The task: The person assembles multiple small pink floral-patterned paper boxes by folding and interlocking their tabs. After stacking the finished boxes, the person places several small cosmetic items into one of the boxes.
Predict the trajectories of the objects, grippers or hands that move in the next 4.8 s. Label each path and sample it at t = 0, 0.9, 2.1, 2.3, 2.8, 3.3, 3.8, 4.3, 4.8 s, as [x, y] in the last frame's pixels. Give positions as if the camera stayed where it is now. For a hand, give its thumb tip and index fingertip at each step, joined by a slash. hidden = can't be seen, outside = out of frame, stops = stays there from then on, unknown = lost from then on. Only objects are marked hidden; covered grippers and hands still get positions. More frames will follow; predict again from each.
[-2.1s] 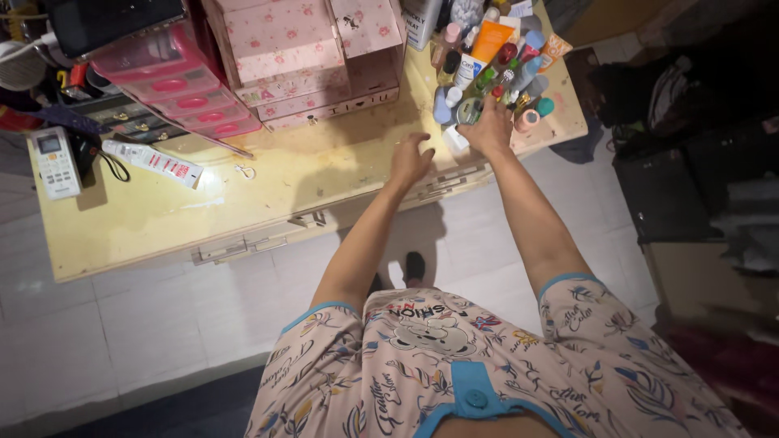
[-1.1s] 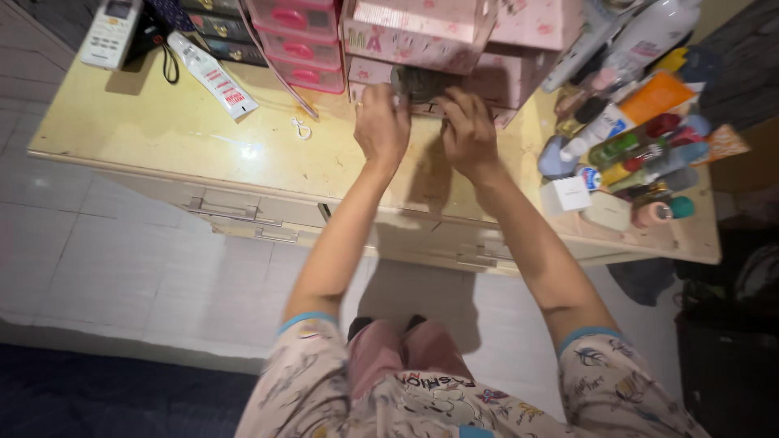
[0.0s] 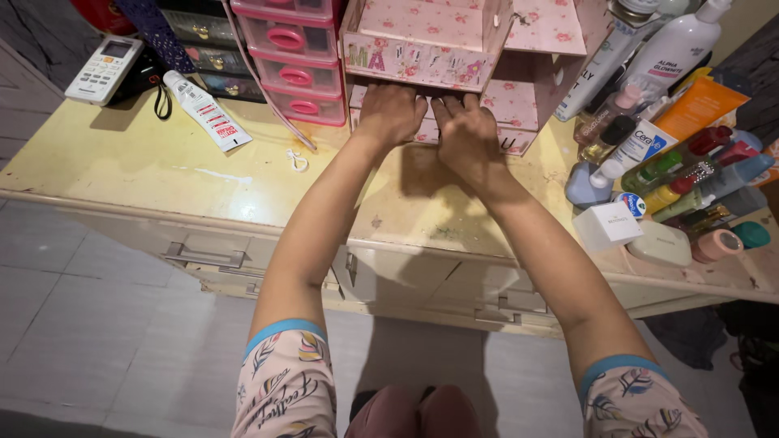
small white cube box: [607, 226] [607, 226] [440, 84] [387, 61] [378, 43] hidden hidden hidden hidden
left hand: [423, 100]/[411, 98] [470, 176]/[470, 125] [446, 106]/[403, 40] [390, 78]/[347, 10] [396, 91]/[386, 42] [413, 85]/[385, 20] [405, 43]/outside [408, 24]/outside [403, 27]/outside
right hand: [448, 126]/[437, 100] [546, 162]/[539, 142] [451, 105]/[478, 52] [411, 91]/[418, 35] [416, 84]/[411, 42] [438, 82]/[430, 38] [512, 114]/[484, 59] [513, 125]/[483, 68] [516, 123]/[486, 76]

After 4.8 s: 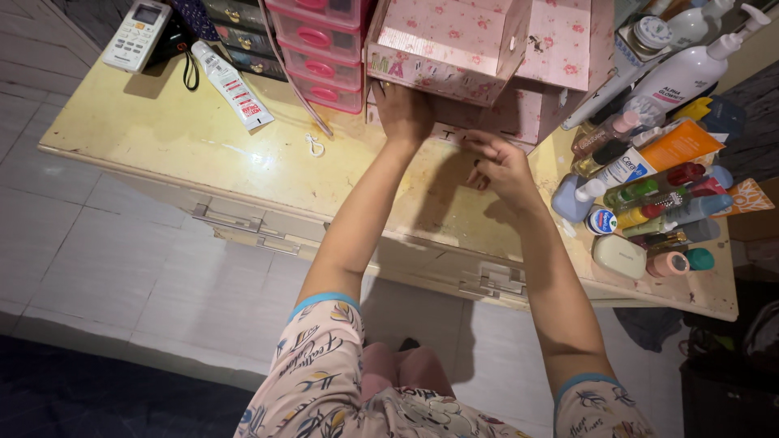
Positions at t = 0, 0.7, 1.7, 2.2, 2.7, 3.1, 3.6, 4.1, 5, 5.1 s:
cream rounded case: [618, 255] [618, 255] [618, 255] [601, 190] [589, 188] [592, 187] [596, 115] [488, 87] hidden hidden
left hand: [422, 86]/[410, 59] [433, 94]/[419, 89] [495, 148]/[501, 135] [486, 179]/[495, 165] [481, 177]/[490, 165] [481, 173]/[490, 161] [514, 158]/[512, 147] [461, 117]/[456, 114] [433, 96]/[436, 93] [431, 93]/[433, 89]
right hand: [480, 167]/[468, 134] [482, 149]/[470, 124] [543, 153]/[539, 138] [536, 218]/[554, 195] [534, 220]/[549, 200] [537, 219]/[553, 196] [522, 173]/[552, 140] [481, 137]/[480, 132] [495, 46]/[508, 44] [493, 37]/[505, 36]

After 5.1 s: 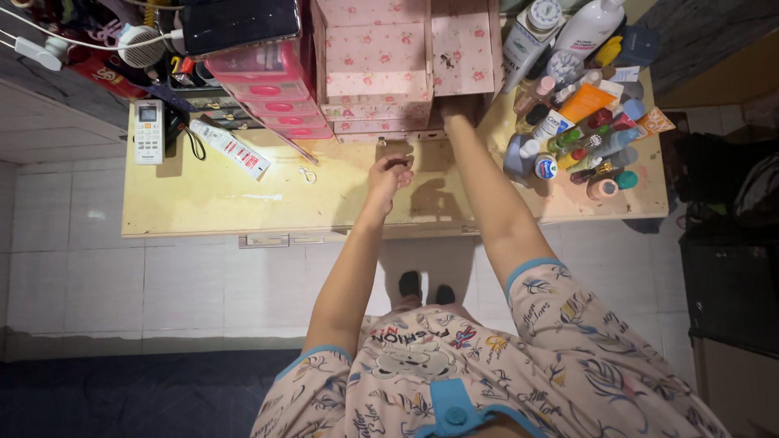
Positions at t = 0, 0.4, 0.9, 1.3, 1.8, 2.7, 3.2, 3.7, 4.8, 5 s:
blue-gray rounded case: [516, 158] [516, 158] [516, 158] [519, 196] [385, 178] [389, 148] [388, 100] hidden hidden hidden
small clear bottle with white cap: [529, 150] [529, 150] [515, 166] [555, 192] hidden hidden hidden hidden [420, 185] [420, 185]
small round white container: hidden hidden hidden hidden [520, 186] [520, 186] [520, 186] [520, 186] [511, 199] [509, 201]
left hand: [404, 164]/[404, 156] [407, 163]/[408, 154] [498, 200]/[483, 174] [530, 234]/[510, 205] [402, 213]/[363, 201] [399, 206]/[352, 185] [367, 197]/[356, 184] [366, 191]/[363, 182] [442, 224]/[446, 215] [449, 230]/[453, 218]
right hand: [443, 79]/[455, 70] [435, 103]/[436, 95] [513, 181]/[516, 161] [553, 212]/[563, 193] [418, 187]/[417, 170] [399, 177]/[407, 160] [399, 109]/[409, 102] [410, 81]/[416, 72] [528, 234]/[526, 213] [523, 249]/[515, 227]

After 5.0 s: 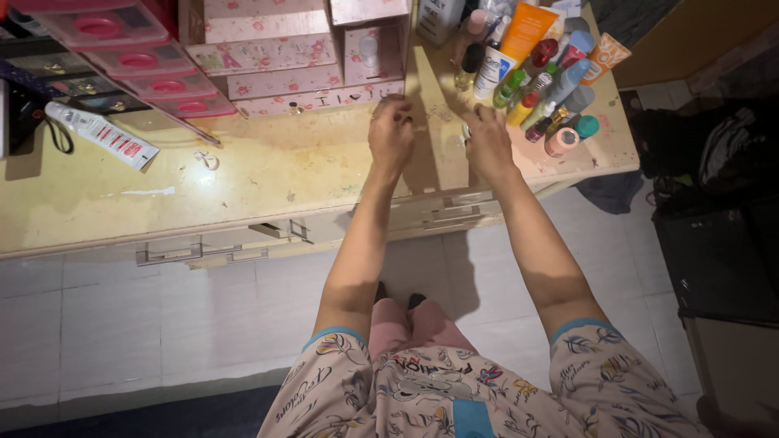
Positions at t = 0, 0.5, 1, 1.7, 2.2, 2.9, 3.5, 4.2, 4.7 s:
small clear bottle with white cap: [368, 46] [368, 46] [368, 46] hidden hidden hidden hidden [414, 97] [422, 109]
small blue-lidded balm jar: hidden [411, 116] [406, 126] [399, 105] [399, 105] [399, 105] [399, 105] [402, 113] [393, 73]
small round white container: [466, 131] [398, 107] [366, 113] [357, 103] [376, 82] hidden hidden hidden hidden
left hand: [406, 120]/[408, 105] [398, 113]/[392, 101] [355, 121]/[350, 114] [341, 104]/[336, 99] [361, 69]/[356, 68] [326, 56]/[325, 47] [325, 62]/[326, 54] [397, 109]/[389, 90] [373, 52]/[372, 35]
right hand: [476, 138]/[467, 115] [398, 135]/[405, 102] [394, 140]/[389, 122] [386, 86]/[384, 67] [388, 86]/[382, 65] outside outside [416, 102]/[409, 83] [423, 115]/[422, 94]

